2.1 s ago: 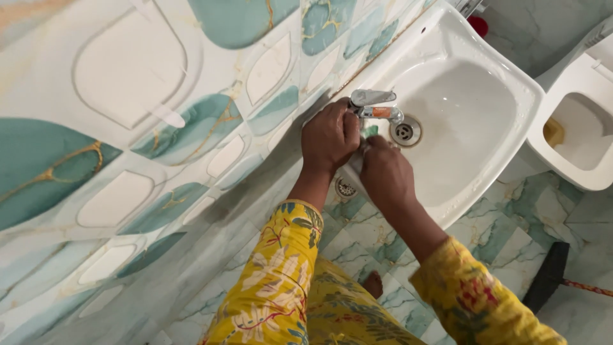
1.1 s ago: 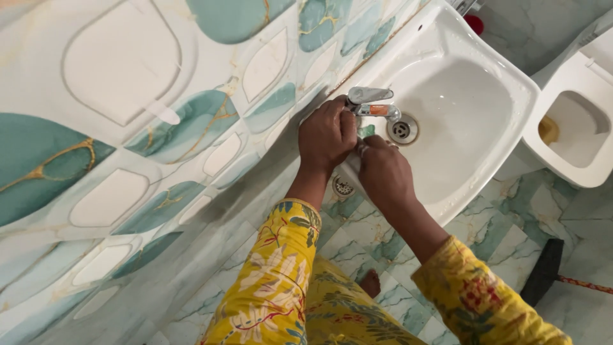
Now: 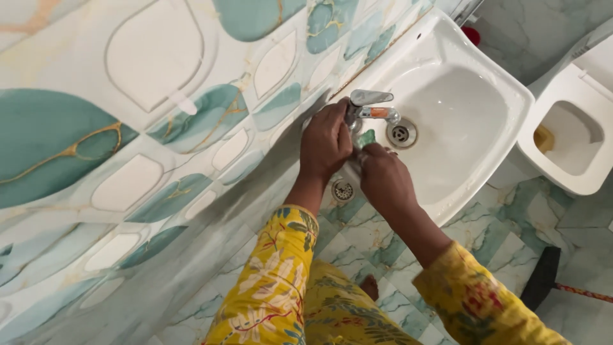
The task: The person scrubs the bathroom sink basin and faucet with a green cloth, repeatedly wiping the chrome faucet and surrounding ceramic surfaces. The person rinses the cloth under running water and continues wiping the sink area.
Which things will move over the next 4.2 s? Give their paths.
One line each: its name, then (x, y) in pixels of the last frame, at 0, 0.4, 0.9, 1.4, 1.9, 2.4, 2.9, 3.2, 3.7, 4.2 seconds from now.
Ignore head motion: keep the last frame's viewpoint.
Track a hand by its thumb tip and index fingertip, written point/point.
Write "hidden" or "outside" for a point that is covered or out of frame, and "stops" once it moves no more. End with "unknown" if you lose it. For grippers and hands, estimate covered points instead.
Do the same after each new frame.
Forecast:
green scrubbing cloth: (365, 139) (369, 128) (368, 126) (355, 142) (357, 142) (359, 142) (362, 142) (368, 143) (410, 177) (406, 173)
left hand: (342, 123)/(345, 101) (350, 146)/(348, 127) (341, 162)/(344, 137) (344, 153)/(335, 128) (344, 153)/(335, 129) (342, 155)/(334, 128) (345, 155)/(335, 127) (342, 156)/(336, 128) (342, 157)/(335, 129) (344, 162)/(337, 128)
right hand: (363, 163)/(356, 157) (360, 158)/(357, 154) (355, 150)/(353, 147) (354, 149)/(354, 140) (354, 146)/(354, 137) (356, 141)/(357, 133) (354, 144)/(358, 127) (364, 146)/(366, 138) (365, 148)/(357, 141) (362, 149)/(354, 146)

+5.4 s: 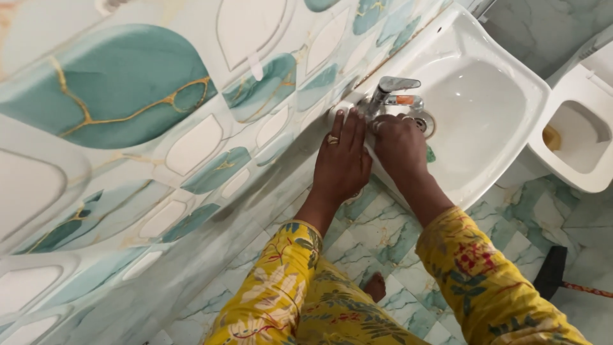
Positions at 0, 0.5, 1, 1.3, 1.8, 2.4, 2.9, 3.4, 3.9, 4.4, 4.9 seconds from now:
green scrubbing cloth: (429, 154) (398, 177) (377, 131) (370, 131) (369, 133) (415, 150) (360, 116) (363, 118) (363, 113) (362, 118) (370, 127)
left hand: (363, 150)/(361, 116) (363, 150)/(358, 117) (362, 151)/(356, 115) (362, 149)/(355, 112) (360, 147)/(351, 109) (358, 142)/(344, 110) (354, 144)/(343, 109) (353, 149)/(347, 112) (351, 151)/(346, 111) (348, 153)/(343, 111) (344, 152)/(347, 112)
right hand: (384, 126)/(374, 125) (390, 140)/(382, 135) (373, 139)/(376, 123) (376, 135)/(373, 125) (374, 139)/(369, 134) (365, 120)/(366, 123) (365, 122)/(367, 123) (366, 123)/(373, 127) (363, 121)/(372, 123) (363, 124)/(368, 124) (369, 132)/(375, 130)

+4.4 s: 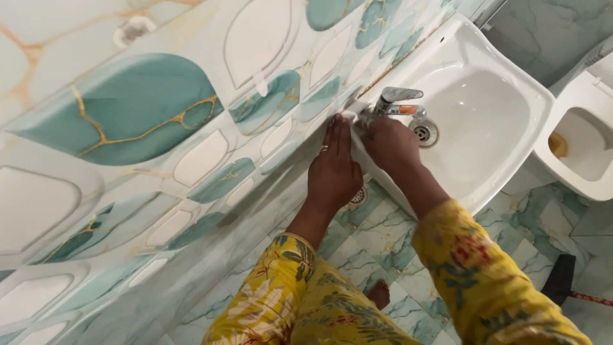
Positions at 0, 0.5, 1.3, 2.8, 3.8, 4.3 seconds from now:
green scrubbing cloth: (361, 127) (369, 136) (394, 154) hidden (395, 186) (393, 172)
left hand: (347, 161)/(342, 121) (344, 160)/(346, 121) (340, 158)/(345, 120) (372, 169)/(380, 152) (360, 150)/(329, 139) (359, 160)/(338, 147)
right hand: (362, 132)/(367, 132) (368, 141)/(374, 138) (364, 161)/(364, 139) (378, 179)/(381, 156) (398, 196)/(397, 182) (397, 185)/(386, 164)

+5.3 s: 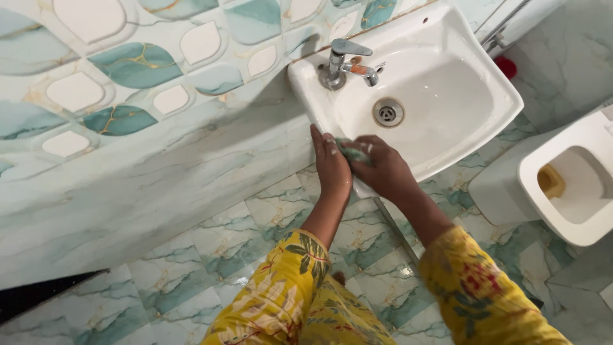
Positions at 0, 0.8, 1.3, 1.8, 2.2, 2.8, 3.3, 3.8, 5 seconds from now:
green scrubbing cloth: (352, 152) (354, 147) (364, 157) (382, 170) (350, 144) (343, 147) (342, 145) (339, 132) (405, 160)
left hand: (327, 135)/(314, 124) (331, 119)/(303, 111) (321, 105)/(292, 103) (321, 102)/(295, 96) (327, 102)/(295, 95) (324, 102)/(290, 99) (326, 103)/(293, 96) (327, 102)/(293, 97) (325, 104)/(297, 102)
right hand: (348, 160)/(352, 140) (354, 149)/(351, 138) (362, 154)/(351, 146) (382, 170)/(368, 165) (345, 151)/(349, 139) (356, 145)/(347, 144) (356, 146)/(346, 145) (346, 133)/(339, 129) (411, 141)/(402, 165)

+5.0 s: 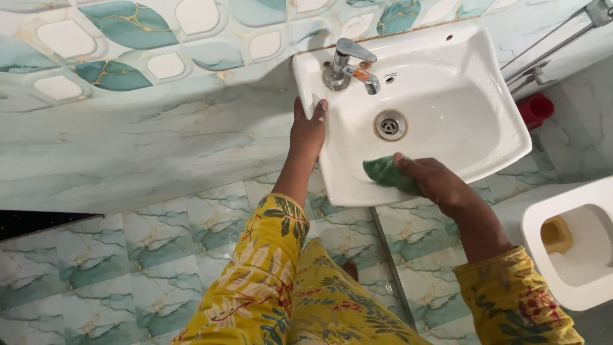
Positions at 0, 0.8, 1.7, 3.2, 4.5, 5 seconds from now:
green scrubbing cloth: (391, 173) (335, 168) (327, 182) (462, 160) (506, 121) (471, 86)
left hand: (324, 102)/(300, 95) (330, 142)/(324, 144) (317, 138)/(327, 151) (424, 191)/(430, 167) (448, 181)/(463, 150) (422, 183)/(423, 164)
right hand: (399, 155)/(388, 178) (326, 187)/(342, 155) (319, 201)/(330, 160) (462, 164)/(458, 149) (496, 119)/(512, 107) (463, 104)/(475, 69)

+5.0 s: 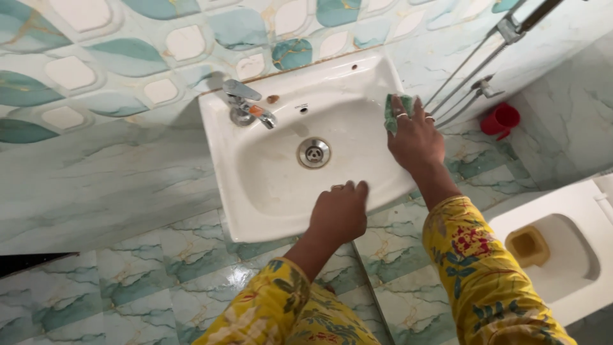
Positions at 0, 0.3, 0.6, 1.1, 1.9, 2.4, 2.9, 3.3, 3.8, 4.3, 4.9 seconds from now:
green scrubbing cloth: (397, 112) (392, 102) (372, 98) (342, 97) (304, 106) (335, 100) (367, 96) (349, 103) (335, 109) (334, 135) (353, 108)
left hand: (357, 212)/(359, 191) (343, 210)/(324, 190) (315, 196)/(298, 166) (286, 183)/(274, 145) (273, 160)/(274, 123) (268, 154)/(275, 127) (264, 150)/(275, 128) (265, 148)/(277, 125) stops
right hand: (391, 129)/(398, 96) (379, 115)/(392, 87) (347, 102)/(363, 81) (341, 104)/(342, 95) (295, 120)/(291, 108) (333, 119)/(320, 103) (361, 113)/(349, 94) (347, 119)/(331, 99) (336, 129)/(319, 107) (336, 125)/(340, 115) (359, 82)/(359, 76)

